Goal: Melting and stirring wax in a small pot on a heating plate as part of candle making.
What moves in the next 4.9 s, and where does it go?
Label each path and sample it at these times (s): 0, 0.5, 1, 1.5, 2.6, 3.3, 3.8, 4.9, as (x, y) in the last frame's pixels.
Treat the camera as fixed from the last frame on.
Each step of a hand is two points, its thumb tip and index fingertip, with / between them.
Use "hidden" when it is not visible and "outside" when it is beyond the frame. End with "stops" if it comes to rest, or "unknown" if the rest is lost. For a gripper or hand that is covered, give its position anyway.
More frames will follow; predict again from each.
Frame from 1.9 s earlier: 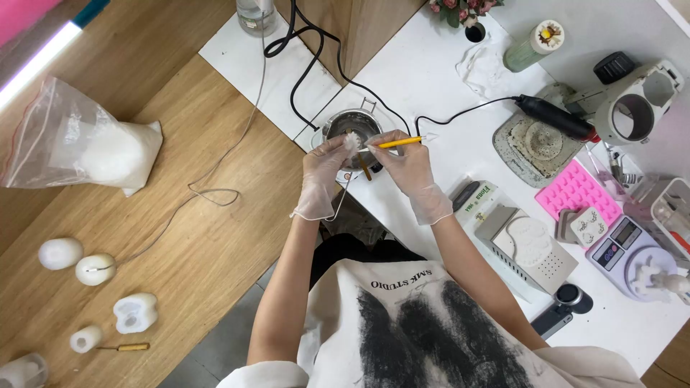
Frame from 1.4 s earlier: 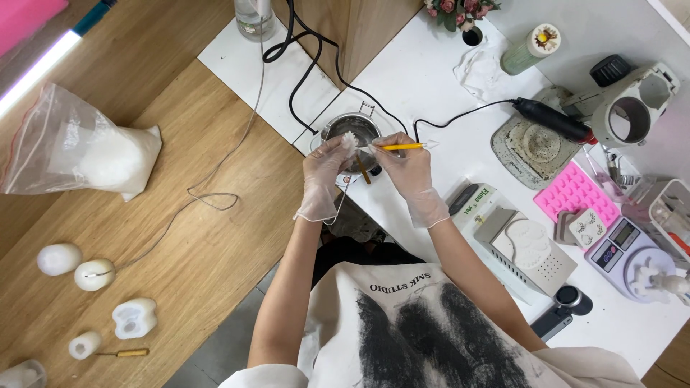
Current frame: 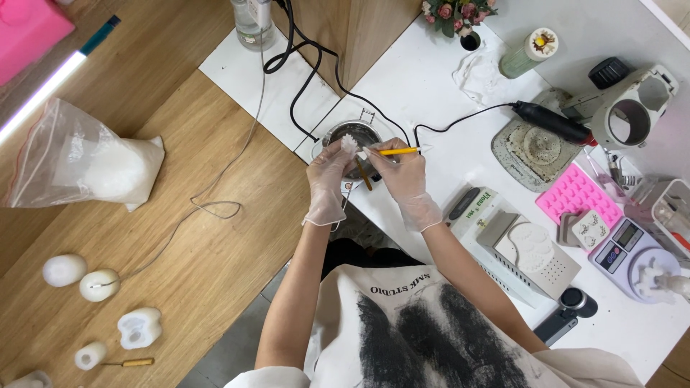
yellow-handled craft knife: (395, 151) (385, 163) (398, 155) (399, 157) (398, 161) (412, 159) stops
right hand: (369, 153)/(376, 152) (360, 161)/(371, 162) (372, 153)/(377, 154) (377, 156)/(380, 154) (375, 158)/(379, 155) (385, 157)/(388, 154) stops

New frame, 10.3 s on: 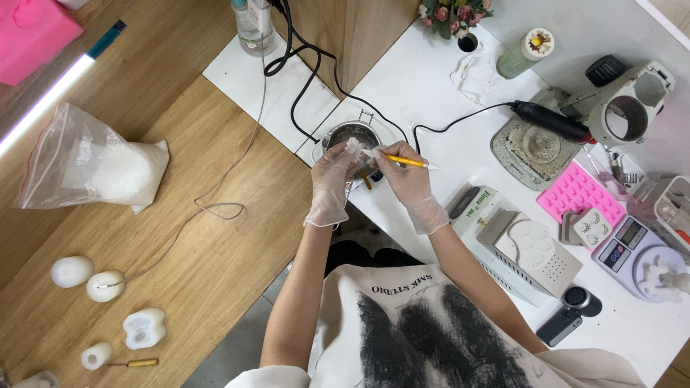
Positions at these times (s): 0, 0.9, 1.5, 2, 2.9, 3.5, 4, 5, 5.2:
small white wax figure: (354, 145) (353, 144) (355, 144) (352, 145) (356, 144) (357, 144) (357, 151) (348, 159) (348, 158)
right hand: (377, 157)/(378, 155) (378, 153)/(381, 151) (379, 152)/(380, 151) (380, 150)/(381, 150) (380, 148)/(382, 150) (384, 145)/(388, 150) (373, 152)/(374, 151) (382, 149)/(382, 147) (374, 157)/(376, 155)

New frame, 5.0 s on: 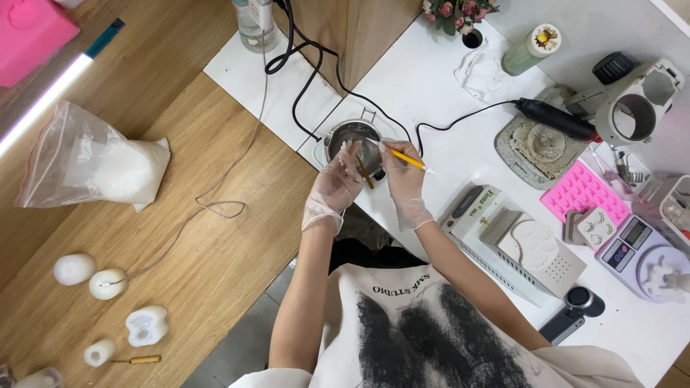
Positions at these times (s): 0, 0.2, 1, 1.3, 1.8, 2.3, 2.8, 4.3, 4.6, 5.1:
yellow-handled craft knife: (403, 157) (396, 162) (401, 164) (402, 167) (433, 184) (627, 318) (573, 302) hidden hidden hidden
small white wax figure: (349, 157) (349, 156) (346, 151) (354, 153) (348, 158) (333, 154) (453, 213) hidden hidden hidden
left hand: (338, 153)/(352, 143) (339, 152)/(351, 143) (351, 156)/(343, 143) (350, 154)/(349, 147) (354, 162)/(351, 149) (339, 154)/(339, 140) (460, 219)/(459, 192) (398, 247)/(393, 245) (373, 242)/(353, 228) (374, 239)/(363, 223)
right hand: (383, 148)/(384, 146) (375, 156)/(377, 154) (377, 159)/(379, 158) (379, 163)/(382, 162) (413, 179)/(406, 186) (611, 308)/(579, 313) (571, 311)/(562, 318) (443, 230)/(451, 206) (410, 211)/(418, 204) (415, 205)/(414, 204)

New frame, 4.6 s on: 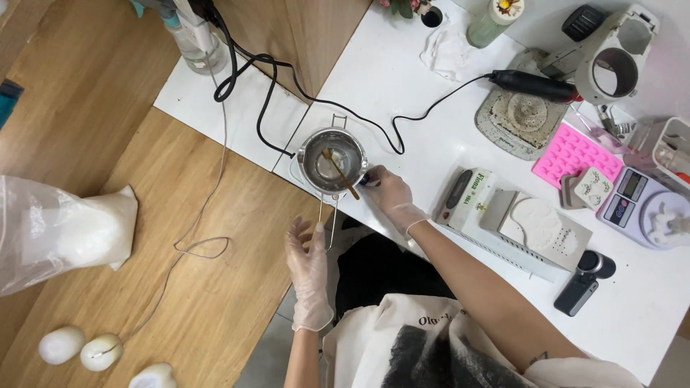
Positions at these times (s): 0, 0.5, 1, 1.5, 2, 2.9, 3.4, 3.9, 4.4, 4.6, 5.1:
thin brown stirring spoon: (341, 174) (341, 174) (341, 174) (341, 174) (341, 174) (334, 144) (338, 139) (347, 141) (348, 149) (338, 147) (338, 133)
left hand: (320, 228)/(300, 218) (320, 225)/(309, 211) (314, 226)/(304, 212) (315, 232)/(305, 217) (313, 231)/(306, 220) (337, 206)/(332, 195) (333, 205)/(323, 191) stops
right hand: (361, 188)/(369, 178) (367, 181)/(369, 179) (371, 173)/(375, 180) (370, 168)/(368, 183) (371, 165)/(366, 178) (352, 140)/(351, 128) (352, 128)/(349, 133) (360, 126)/(362, 133) (353, 132)/(356, 140) (340, 139)/(338, 144) (344, 129)/(343, 128)

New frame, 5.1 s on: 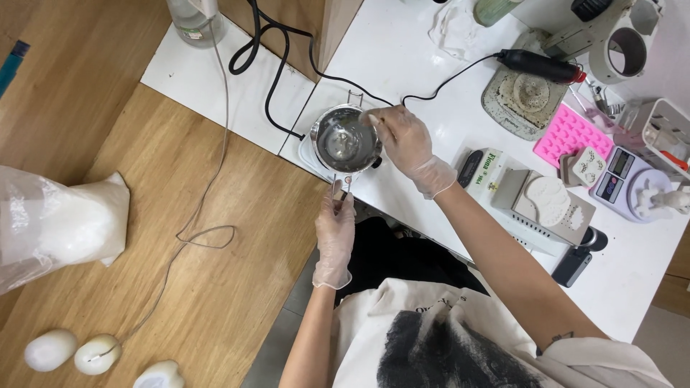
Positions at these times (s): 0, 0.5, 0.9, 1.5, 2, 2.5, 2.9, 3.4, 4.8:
thin brown stirring spoon: (361, 124) (366, 128) (358, 143) (363, 133) (364, 134) (356, 141) (370, 149) (380, 142) (393, 145)
left hand: (350, 200)/(338, 184) (348, 199)/(338, 183) (349, 199)/(339, 184) (350, 200)/(331, 179) (339, 196)/(311, 172) (338, 201)/(324, 178) (337, 203)/(326, 177) (342, 204)/(330, 176) (348, 205)/(338, 174)
right hand: (372, 120)/(370, 119) (377, 122)/(376, 126) (374, 123)/(370, 133) (373, 116)/(367, 127) (379, 114)/(376, 119) (368, 134)/(368, 129) (377, 147)/(373, 144) (384, 145)/(380, 142) (395, 145)/(394, 141)

